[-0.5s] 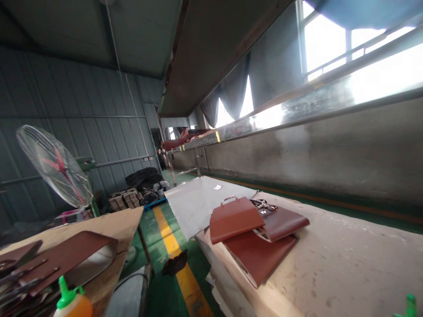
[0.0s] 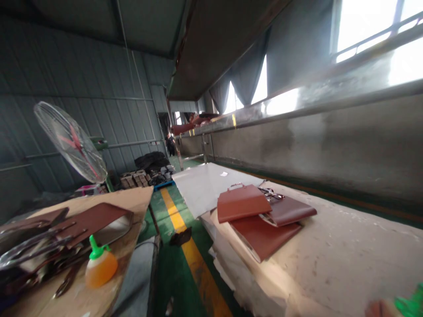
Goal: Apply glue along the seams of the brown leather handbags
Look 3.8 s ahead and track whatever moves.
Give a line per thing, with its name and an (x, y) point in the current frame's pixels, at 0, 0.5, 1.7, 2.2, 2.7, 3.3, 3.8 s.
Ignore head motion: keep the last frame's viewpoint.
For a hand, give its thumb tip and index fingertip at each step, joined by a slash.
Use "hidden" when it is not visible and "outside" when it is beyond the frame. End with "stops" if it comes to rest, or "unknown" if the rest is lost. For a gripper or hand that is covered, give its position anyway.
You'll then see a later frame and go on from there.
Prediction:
glue squeeze bottle with green nozzle: (395, 309) (395, 309) (395, 309) hidden hidden hidden outside

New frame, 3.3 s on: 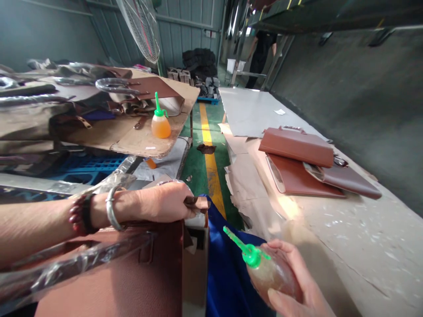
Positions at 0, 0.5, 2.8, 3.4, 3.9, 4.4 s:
brown leather handbag with plastic-wrapped handles: (135, 269) (142, 260) (141, 261) (138, 264) (140, 266) (143, 266)
glue squeeze bottle with green nozzle: hidden (270, 257) (274, 247) (272, 264) (271, 259) (257, 275)
left hand: (192, 216)/(180, 216) (195, 218)/(187, 210) (196, 220)/(187, 217) (193, 221)/(189, 221) (194, 219)/(189, 216) (196, 218)/(189, 214)

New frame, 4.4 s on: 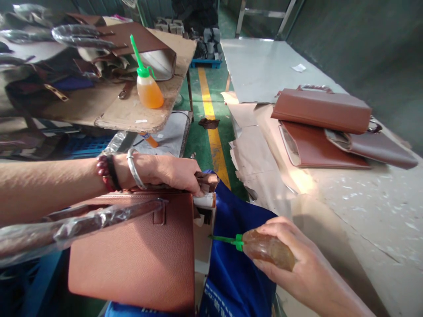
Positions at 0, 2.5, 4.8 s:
brown leather handbag with plastic-wrapped handles: (144, 247) (171, 214) hidden
glue squeeze bottle with green nozzle: (266, 248) (266, 251) (243, 241)
left hand: (199, 196)/(191, 192) (180, 186)/(180, 192) unknown
right hand: (257, 254)/(254, 237) (259, 254)/(261, 240) (239, 243)/(240, 232)

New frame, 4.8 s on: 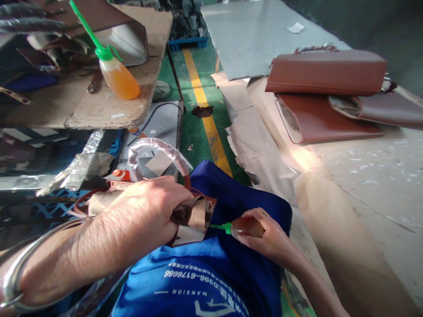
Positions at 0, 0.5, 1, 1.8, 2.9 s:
brown leather handbag with plastic-wrapped handles: hidden (168, 215) (161, 223) (148, 235) (147, 235)
glue squeeze bottle with green nozzle: (246, 229) (249, 219) (243, 235) (247, 242) (246, 248)
right hand: (241, 232)/(242, 220) (242, 226)/(243, 217) (238, 242)/(238, 229) (239, 248)/(241, 236) (237, 255)/(240, 240)

